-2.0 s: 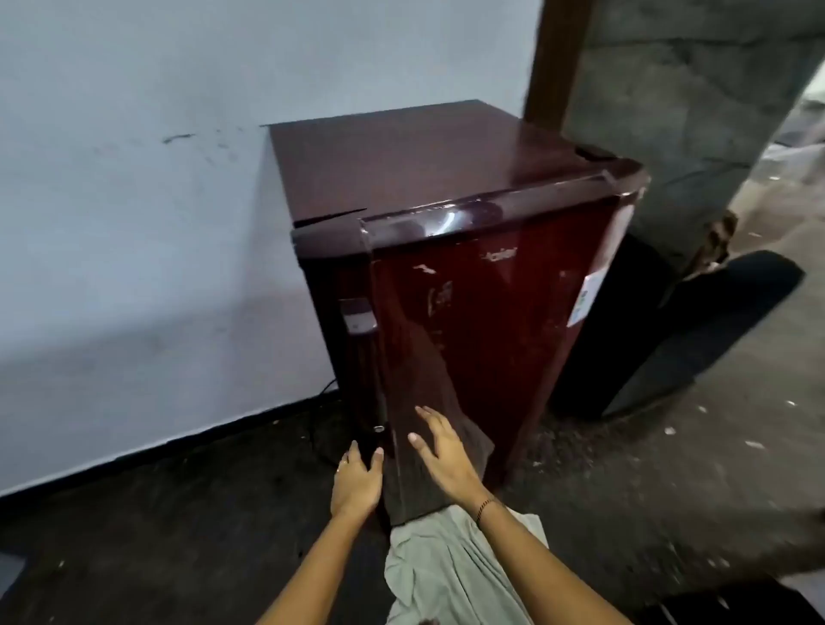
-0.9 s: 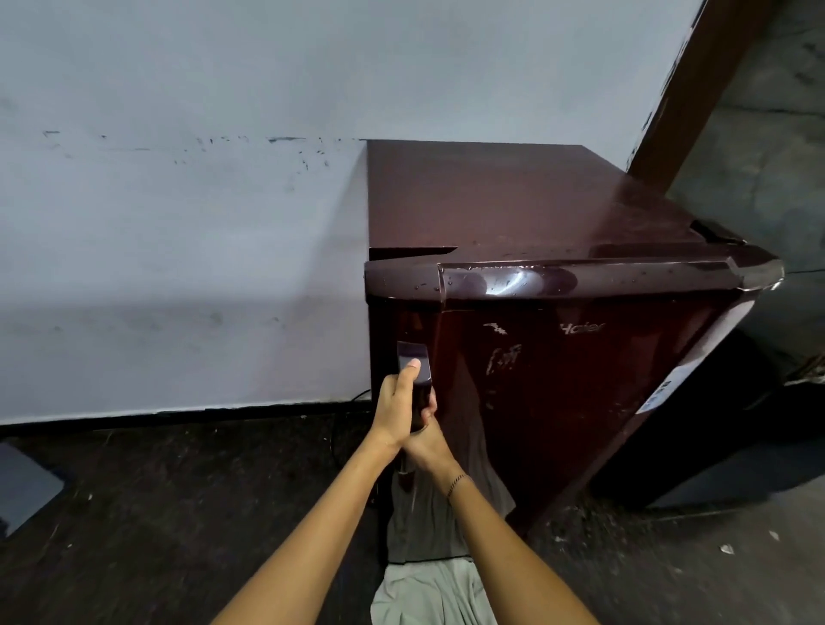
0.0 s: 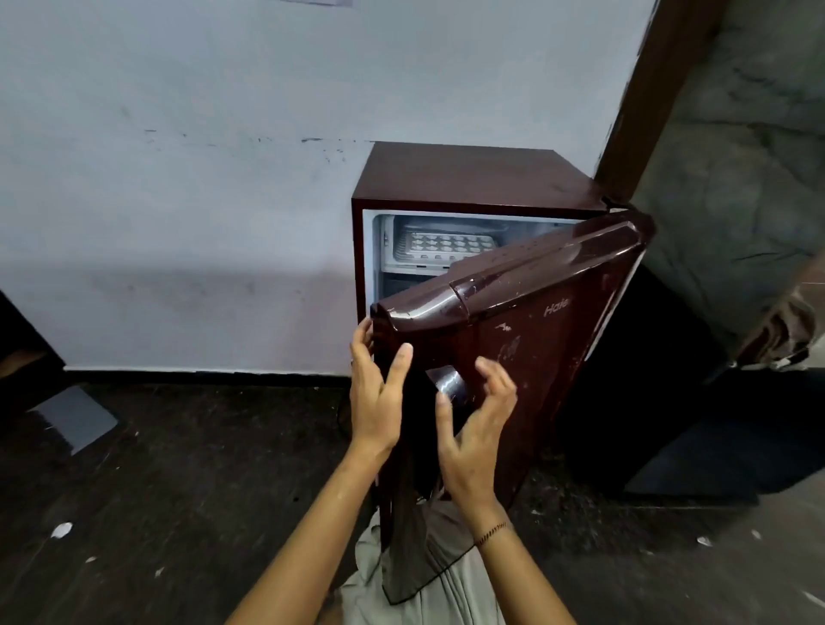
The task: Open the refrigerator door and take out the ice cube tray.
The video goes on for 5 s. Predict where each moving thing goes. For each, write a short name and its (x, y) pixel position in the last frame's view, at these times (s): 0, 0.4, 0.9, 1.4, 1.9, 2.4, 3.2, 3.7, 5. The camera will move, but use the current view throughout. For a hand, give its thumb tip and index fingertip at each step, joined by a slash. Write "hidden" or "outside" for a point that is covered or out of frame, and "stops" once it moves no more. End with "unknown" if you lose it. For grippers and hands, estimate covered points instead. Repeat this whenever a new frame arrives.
maroon refrigerator door: (509, 387) (545, 393) (569, 439) (619, 475) (616, 475) (619, 477) (657, 451) stops
left hand: (410, 346)/(379, 318) (420, 360)/(431, 333) (617, 384)/(632, 356) (809, 432)/(819, 396) outside outside (576, 360)/(557, 330) (461, 318)/(449, 302) (418, 241)/(410, 245)
right hand: (444, 392)/(475, 362) (449, 362)/(451, 340) (629, 403)/(656, 344) outside outside outside (623, 367)/(621, 349) (499, 328)/(498, 318) (499, 249)/(499, 255)

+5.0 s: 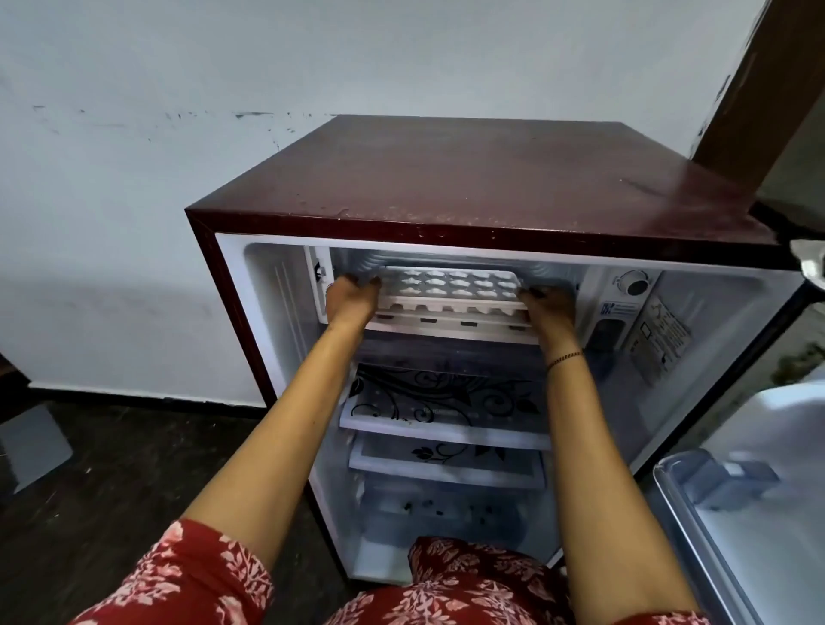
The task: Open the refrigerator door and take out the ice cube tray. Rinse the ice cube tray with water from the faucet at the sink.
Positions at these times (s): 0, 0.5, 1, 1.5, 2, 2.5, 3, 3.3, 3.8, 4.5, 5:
white ice cube tray: (450, 287) (446, 330) (397, 478) outside outside hidden hidden hidden hidden hidden hidden
left hand: (377, 275)/(367, 281) (360, 318)/(355, 327) (291, 447)/(283, 447) outside outside outside unknown
right hand: (518, 291)/(518, 299) (537, 322)/(537, 329) (530, 468)/(527, 479) outside outside unknown

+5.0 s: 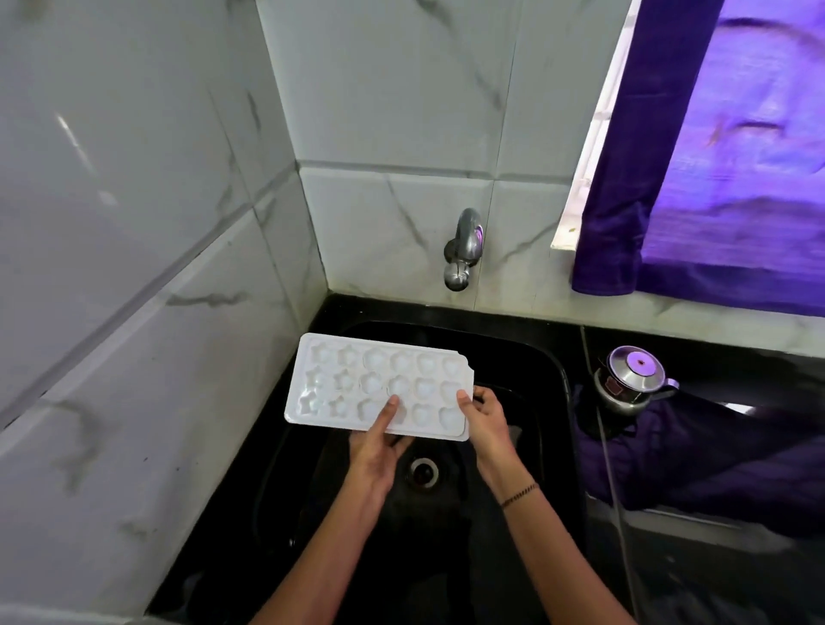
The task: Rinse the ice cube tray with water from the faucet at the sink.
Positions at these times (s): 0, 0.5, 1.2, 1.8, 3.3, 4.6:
white ice cube tray: (380, 385) (374, 350) (390, 356) (384, 382) (404, 331) (398, 326)
left hand: (400, 399)/(383, 384) (398, 361)/(383, 352) (414, 366)/(399, 359) (408, 391)/(396, 390) (405, 330)/(408, 337) (410, 337)/(396, 331)
right hand: (459, 392)/(458, 390) (463, 276)/(463, 290) (445, 259)/(449, 264) (451, 358)/(447, 363) (450, 367)/(465, 333) (453, 356)/(464, 343)

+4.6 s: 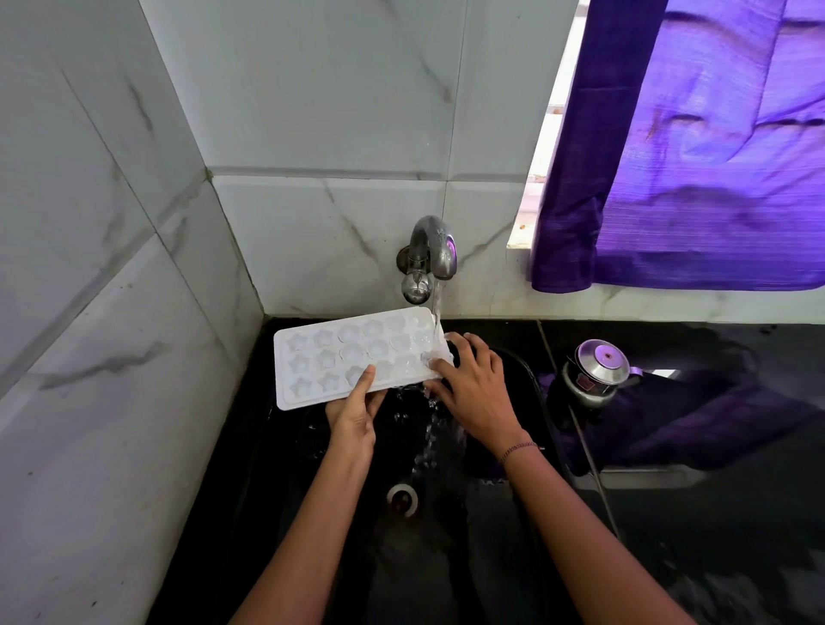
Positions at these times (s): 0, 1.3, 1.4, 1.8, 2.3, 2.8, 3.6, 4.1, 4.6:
white ice cube tray: (361, 356) (382, 392) (381, 396) (379, 387) (379, 369) (373, 359) (392, 338) (384, 338) (382, 337)
left hand: (377, 367)/(359, 361) (392, 412)/(379, 408) (393, 412)/(379, 409) (392, 401)/(375, 393) (393, 384)/(373, 378) (387, 373)/(367, 363) (403, 351)/(386, 344) (395, 350)/(377, 345) (399, 362)/(381, 353)
right hand: (428, 381)/(435, 363) (430, 398)/(426, 375) (432, 393)/(426, 378) (428, 379)/(429, 369) (420, 391)/(432, 367) (409, 398)/(421, 352) (438, 375)/(442, 354) (436, 374)/(439, 355) (425, 395)/(422, 375)

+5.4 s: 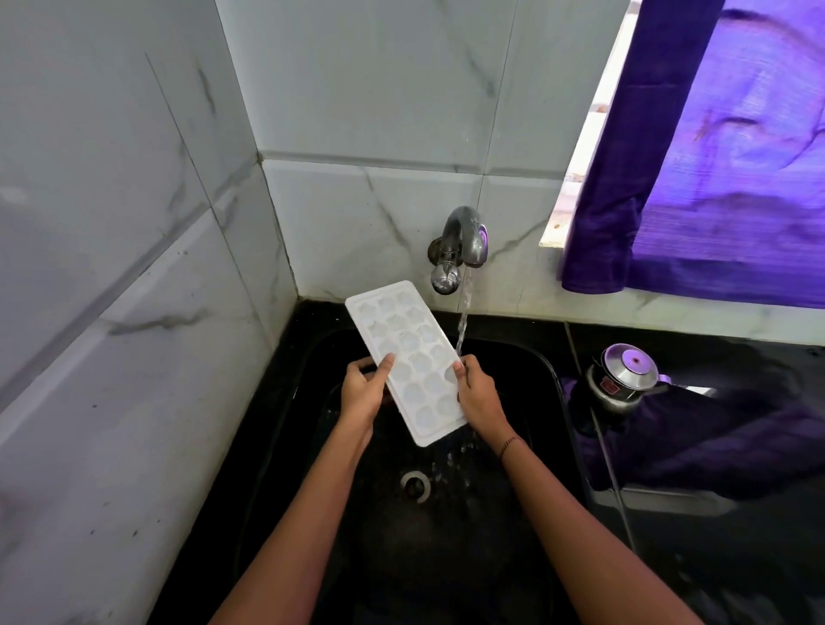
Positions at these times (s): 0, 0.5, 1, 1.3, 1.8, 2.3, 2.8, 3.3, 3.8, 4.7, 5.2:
white ice cube tray: (411, 362) (417, 369) (431, 362) (455, 360) (471, 355) (481, 350) (451, 363) (426, 377) (435, 390) (442, 379) (450, 378)
left hand: (393, 355)/(378, 360) (414, 393)/(410, 387) (412, 380)/(415, 383) (428, 369)/(433, 384) (443, 361)/(447, 368) (446, 352)/(456, 359) (429, 375)/(431, 378) (403, 398)/(400, 394) (416, 410)/(406, 409) (423, 398)/(413, 395) (430, 394)/(422, 391)
right hand: (455, 362)/(454, 375) (451, 371)/(451, 356) (458, 375)/(456, 354) (463, 370)/(462, 357) (471, 367)/(474, 350) (460, 354)/(461, 342) (431, 373)/(430, 358) (438, 408)/(438, 375) (462, 385)/(459, 369) (464, 374)/(459, 350) (452, 369)/(453, 357)

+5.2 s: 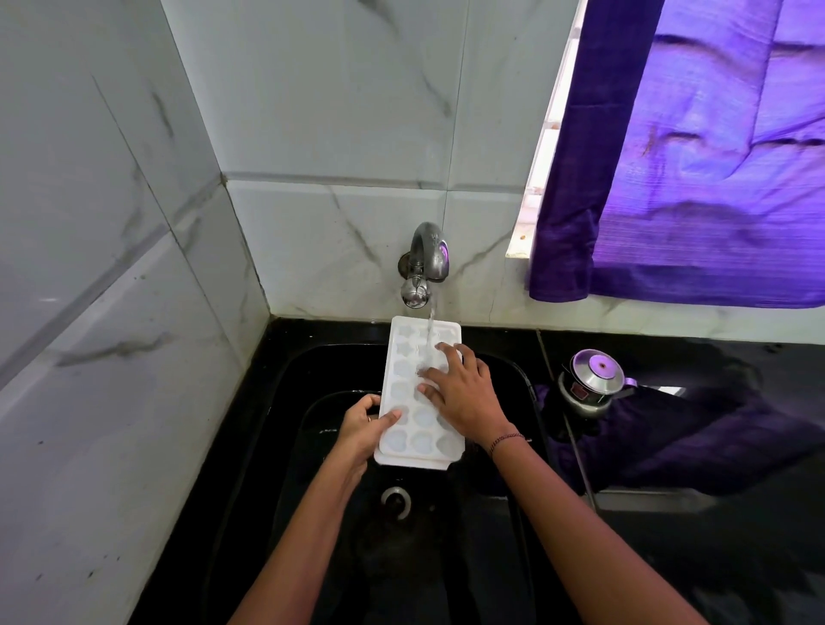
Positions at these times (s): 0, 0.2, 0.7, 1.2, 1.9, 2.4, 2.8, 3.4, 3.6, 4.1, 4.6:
white ice cube tray: (421, 392) (422, 394) (420, 393) (431, 398) (439, 394) (426, 390) (399, 384) (382, 401) (393, 412) (412, 419) (408, 408)
left hand: (402, 409)/(394, 406) (402, 410)/(395, 408) (400, 413)/(394, 410) (411, 413)/(406, 410) (415, 408)/(413, 405) (405, 410)/(400, 405) (379, 413)/(374, 410) (357, 419)/(354, 419) (371, 432)/(363, 434) (391, 440)/(382, 440) (384, 429)/(377, 426)
right hand: (423, 383)/(424, 370) (419, 384)/(425, 370) (414, 394)/(422, 373) (417, 385)/(426, 372) (417, 377)/(427, 367) (405, 395)/(408, 355) (401, 461)/(392, 414) (428, 424)/(422, 393) (432, 403)/(425, 380) (433, 389)/(433, 374) (430, 374)/(431, 365)

